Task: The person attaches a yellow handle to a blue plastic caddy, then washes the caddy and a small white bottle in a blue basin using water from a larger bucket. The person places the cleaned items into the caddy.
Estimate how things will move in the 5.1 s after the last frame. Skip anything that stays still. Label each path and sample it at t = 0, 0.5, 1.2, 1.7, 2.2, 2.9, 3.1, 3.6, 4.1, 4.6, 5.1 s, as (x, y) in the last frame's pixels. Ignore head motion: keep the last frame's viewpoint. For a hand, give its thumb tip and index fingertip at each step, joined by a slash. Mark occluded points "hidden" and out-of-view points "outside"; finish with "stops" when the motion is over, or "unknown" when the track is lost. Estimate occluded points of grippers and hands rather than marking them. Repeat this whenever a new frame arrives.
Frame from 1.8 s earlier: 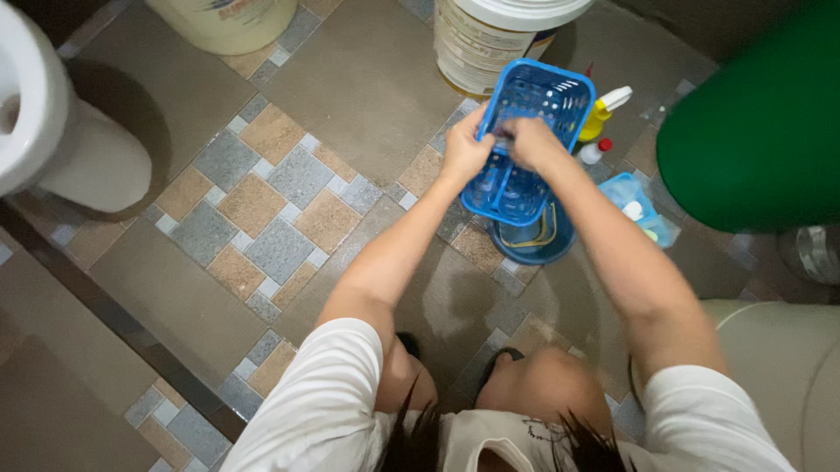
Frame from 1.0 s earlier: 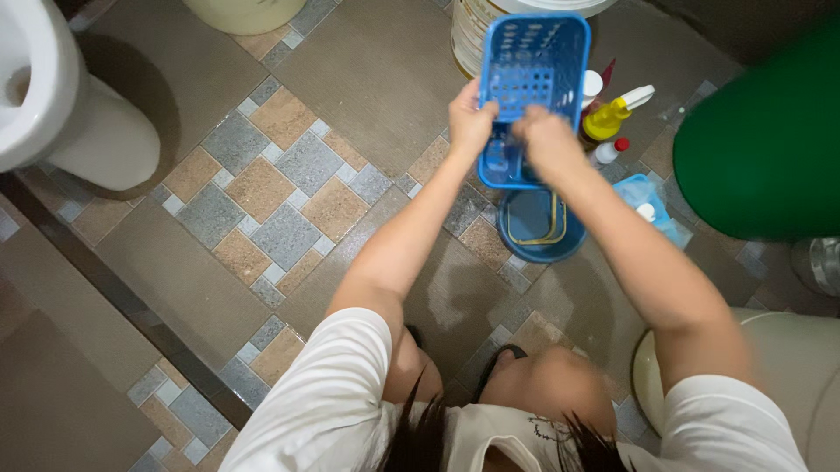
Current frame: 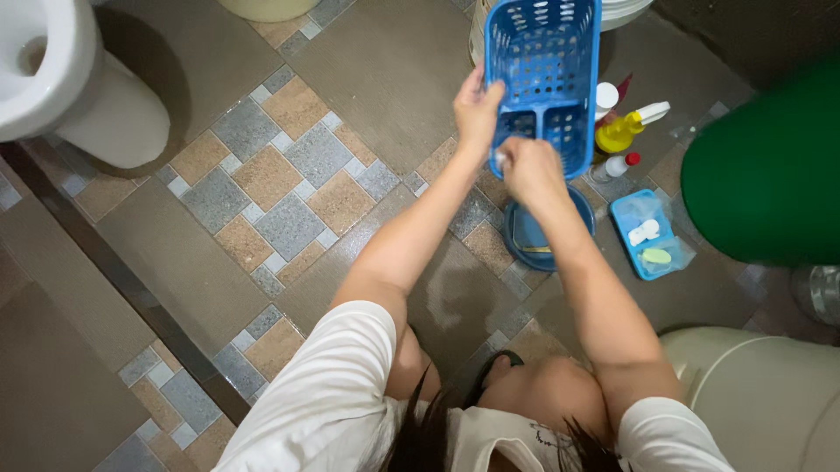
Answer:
blue plastic caddy: (542, 81) (535, 76) (541, 78) (579, 58) (607, 91) (618, 117) (623, 97) (610, 117) (598, 136) (608, 135) (591, 137)
small grayish scrubbing pad: (501, 157) (508, 129) hidden hidden hidden hidden hidden hidden (531, 127) (523, 154) hidden
left hand: (501, 81)/(490, 55) (495, 88)/(489, 68) (502, 87)/(493, 62) (537, 111)/(525, 99) (505, 87)/(514, 87) (543, 108)/(533, 66) (539, 102)/(539, 68) (536, 105)/(548, 78) (525, 116)/(547, 87) (528, 120)/(553, 89) (517, 122)/(542, 95)
right hand: (506, 155)/(505, 152) (503, 134)/(491, 110) (510, 173)/(509, 147) (526, 147)/(526, 143) (514, 146)/(522, 98) (533, 164)/(535, 141) (540, 130)/(545, 119) (542, 144)/(535, 127) (528, 136)/(523, 123) (513, 208)/(516, 155) (512, 215)/(514, 166)

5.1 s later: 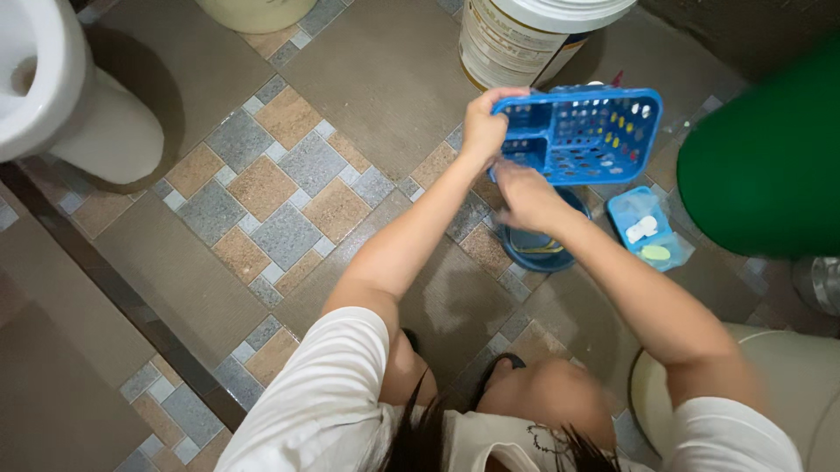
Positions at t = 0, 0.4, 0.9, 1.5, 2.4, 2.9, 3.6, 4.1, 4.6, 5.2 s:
blue plastic caddy: (576, 135) (587, 141) (591, 153) (574, 151) (580, 117) (587, 98) (568, 89) (588, 136) (565, 161) (571, 143)
small grayish scrubbing pad: hidden hidden hidden hidden (548, 148) (545, 141) (541, 131) hidden hidden (627, 219)
left hand: (502, 124)/(525, 96) (513, 132)/(538, 104) (519, 134)/(540, 109) (510, 130)/(527, 109) (509, 139)/(518, 105) (514, 148)/(507, 112) (508, 146)/(497, 115) (509, 158)/(519, 121) (498, 171)/(510, 141) (498, 184)/(504, 172)
right hand: (503, 215)/(502, 167) (495, 210)/(498, 177) (526, 237)/(524, 176) (518, 237)/(520, 190) (556, 149)/(558, 143) (555, 122)/(554, 112) (530, 137)/(540, 119) (527, 221)/(517, 170) (505, 229)/(517, 218) (638, 217)/(634, 210)

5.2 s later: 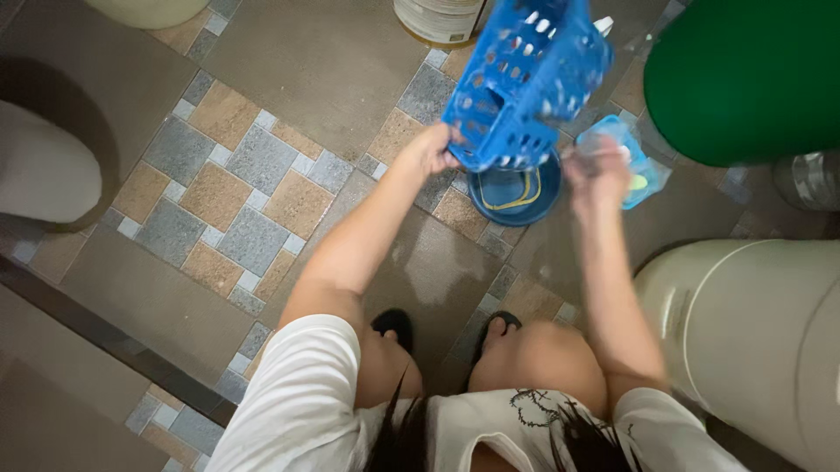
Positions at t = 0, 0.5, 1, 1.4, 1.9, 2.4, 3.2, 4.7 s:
blue plastic caddy: (528, 79) (494, 89) (493, 71) (518, 61) (534, 69) (523, 56) (525, 87) (518, 159)
small grayish scrubbing pad: (597, 152) (540, 114) (549, 93) (531, 99) hidden hidden hidden (554, 197)
left hand: (460, 139)/(464, 125) (480, 163)/(486, 179) (492, 147)/(494, 164) (486, 130)/(493, 133) (482, 135)/(488, 120) (472, 128)/(473, 109) (475, 146)/(483, 125) (483, 193)/(477, 181)
right hand: (607, 148)/(603, 140) (531, 151)/(537, 123) (528, 128)/(537, 97) (499, 145)/(507, 109) (464, 170)/(495, 99) (497, 154)/(467, 134) (566, 44)/(582, 0) (555, 188)/(548, 188)

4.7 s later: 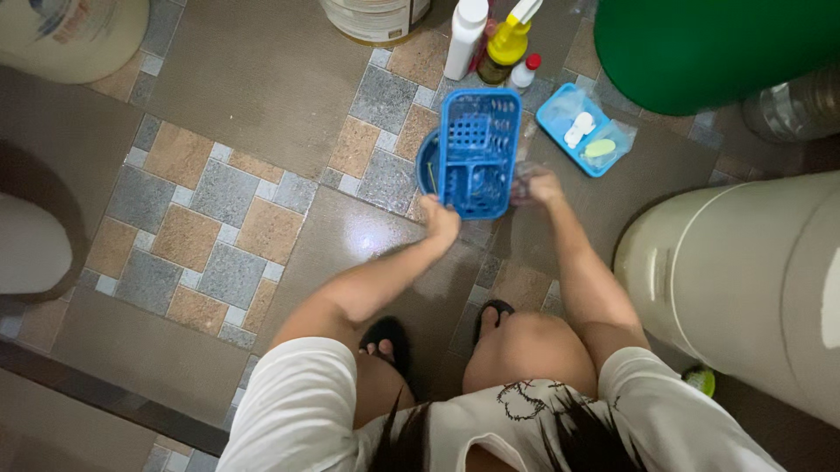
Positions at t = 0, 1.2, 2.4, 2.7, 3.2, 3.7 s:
small grayish scrubbing pad: (521, 184) (472, 146) stops
left hand: (444, 196)/(435, 186) outside (320, 24)/(308, 50) (320, 23)/(310, 46) outside (546, 95)/(553, 68)
right hand: (518, 176)/(512, 176) (467, 98)/(473, 92) outside outside outside unknown

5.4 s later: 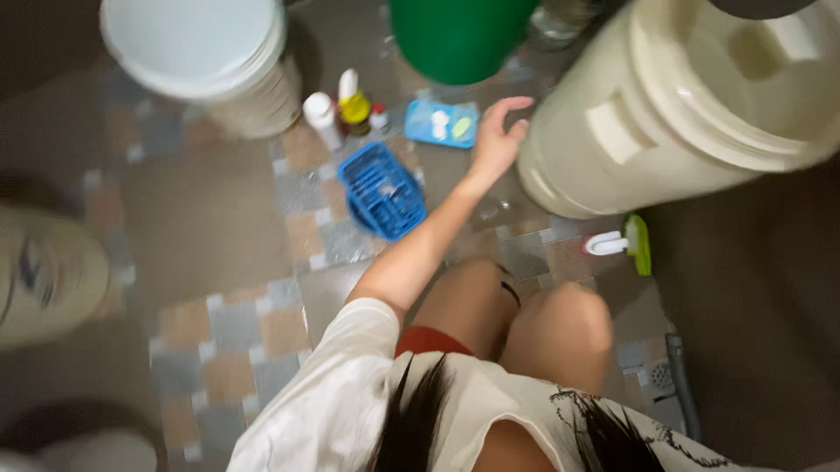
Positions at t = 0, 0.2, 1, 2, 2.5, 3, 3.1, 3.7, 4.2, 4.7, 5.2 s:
blue plastic caddy: (382, 191) (382, 191) (391, 198) (388, 178) (389, 181) (389, 178) (393, 180) (384, 171) (385, 186) (385, 175) (382, 173)
gray water dipper: hidden outside (321, 74) (332, 65) (360, 54) (373, 93) (371, 96) (389, 91) (372, 120) (370, 96) (392, 89)
left hand: (521, 124)/(525, 102) (480, 138)/(479, 118) (368, 143)/(378, 130) (391, 152)/(385, 148) (388, 161)/(387, 157) (388, 133)/(379, 136) (385, 136)/(378, 138) (390, 166)/(380, 157) (385, 170)/(383, 164) (393, 145)/(394, 147) (373, 148)/(374, 148)

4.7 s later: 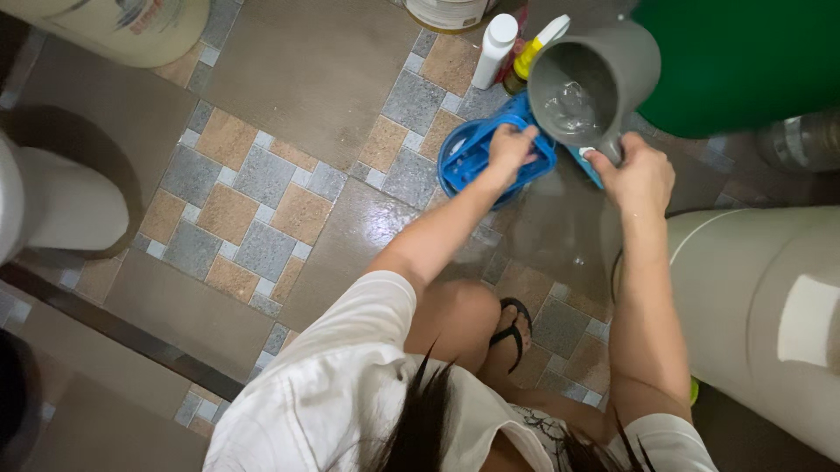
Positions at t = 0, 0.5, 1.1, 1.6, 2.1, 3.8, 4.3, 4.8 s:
blue plastic caddy: (499, 147) (498, 143) (497, 146) (497, 146) (492, 147) (521, 164) (521, 164) (528, 162)
gray water dipper: (591, 84) (613, 92) (581, 73) (637, 41) (569, 44) outside outside (834, 206)
left hand: (534, 127)/(532, 129) (510, 115)/(511, 114) (525, 103)/(527, 105) (550, 133)/(550, 134) (536, 95)/(557, 97) (786, 273)/(811, 245) (647, 239)/(658, 211) (492, 206)/(496, 196)
right hand: (585, 154)/(616, 155) (605, 156)/(622, 162) (590, 147)/(604, 145) (568, 114)/(592, 89) (524, 93)/(539, 80) outside unknown

